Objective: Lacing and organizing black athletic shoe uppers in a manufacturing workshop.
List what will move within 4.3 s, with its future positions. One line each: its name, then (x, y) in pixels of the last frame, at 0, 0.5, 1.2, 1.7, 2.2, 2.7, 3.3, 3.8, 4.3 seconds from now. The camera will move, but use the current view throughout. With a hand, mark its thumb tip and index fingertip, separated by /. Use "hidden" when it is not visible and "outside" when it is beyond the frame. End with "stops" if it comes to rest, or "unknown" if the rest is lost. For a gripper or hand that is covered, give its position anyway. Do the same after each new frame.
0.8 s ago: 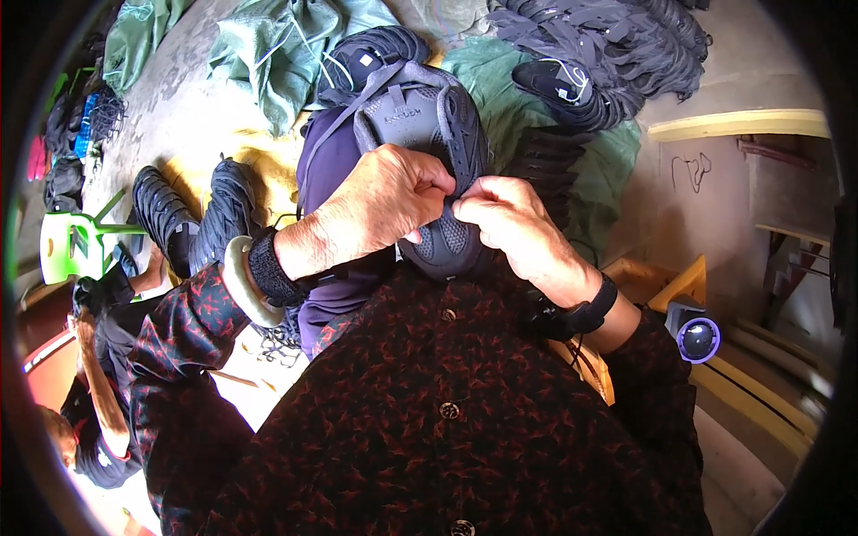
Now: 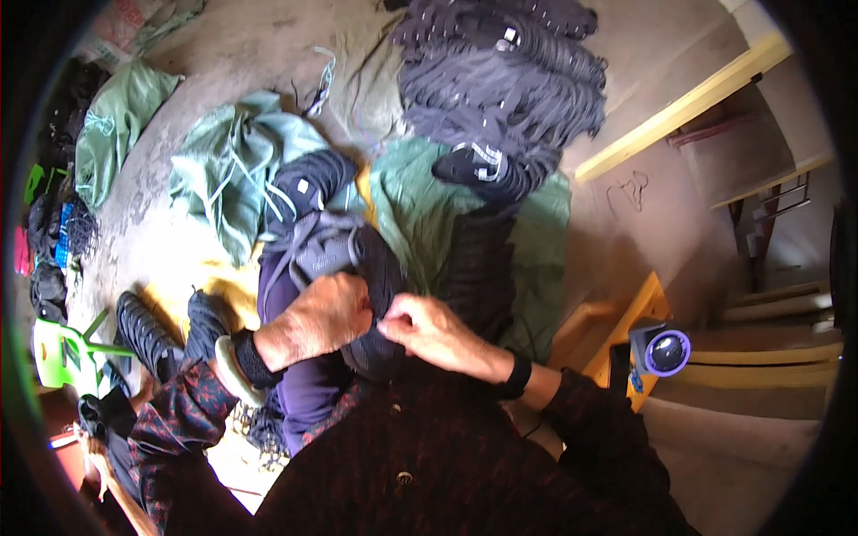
dark gray shoe upper: (375, 288) (371, 276) (366, 273) (359, 288) (355, 292) (356, 291) (360, 294) (355, 289) (341, 293)
dark gray flat shoelace: (375, 322) (385, 319) (381, 313) (318, 278) (323, 301) (344, 313) (354, 311) (334, 305) (310, 314)
left hand: (363, 315)/(354, 314) (369, 320)/(376, 314) (371, 315)/(374, 307) (129, 200)/(129, 192) (181, 274)/(186, 266) (316, 321)/(305, 303) (303, 313)/(303, 302) (266, 297)/(263, 301) (179, 295)/(180, 302)
right hand: (380, 326)/(390, 323) (387, 325)/(396, 328) (383, 317)/(396, 313) (394, 311)/(397, 312) (403, 309)/(403, 306) (408, 316)/(403, 306) (425, 262)/(412, 254) (416, 270)/(402, 264) (369, 321)/(363, 300)

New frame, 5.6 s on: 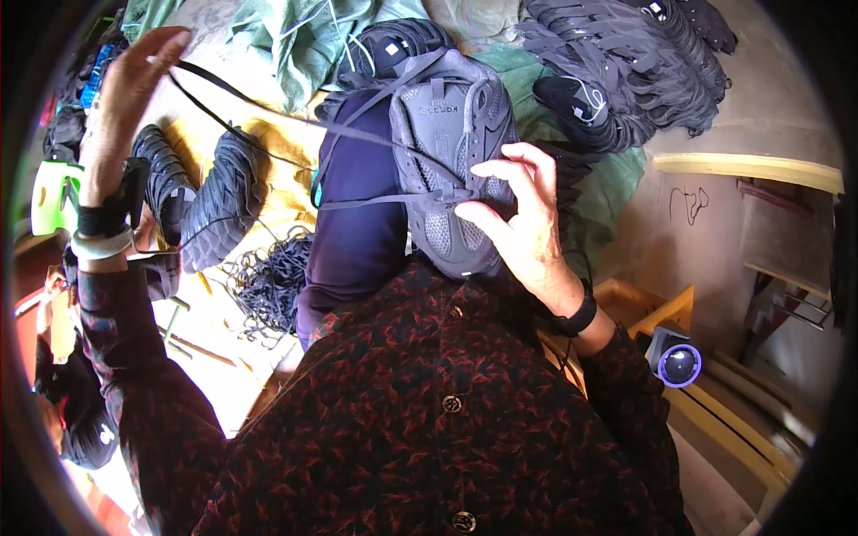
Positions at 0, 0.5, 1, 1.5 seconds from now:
dark gray flat shoelace: (389, 143) (424, 178) (413, 185) (412, 180)
left hand: (182, 37)/(185, 31) (395, 188)/(395, 159) (387, 186)/(382, 184) (362, 179)/(371, 168)
right hand: (461, 212)/(481, 171) (467, 194)/(483, 181) (456, 192)/(475, 178) (456, 191)/(477, 176)

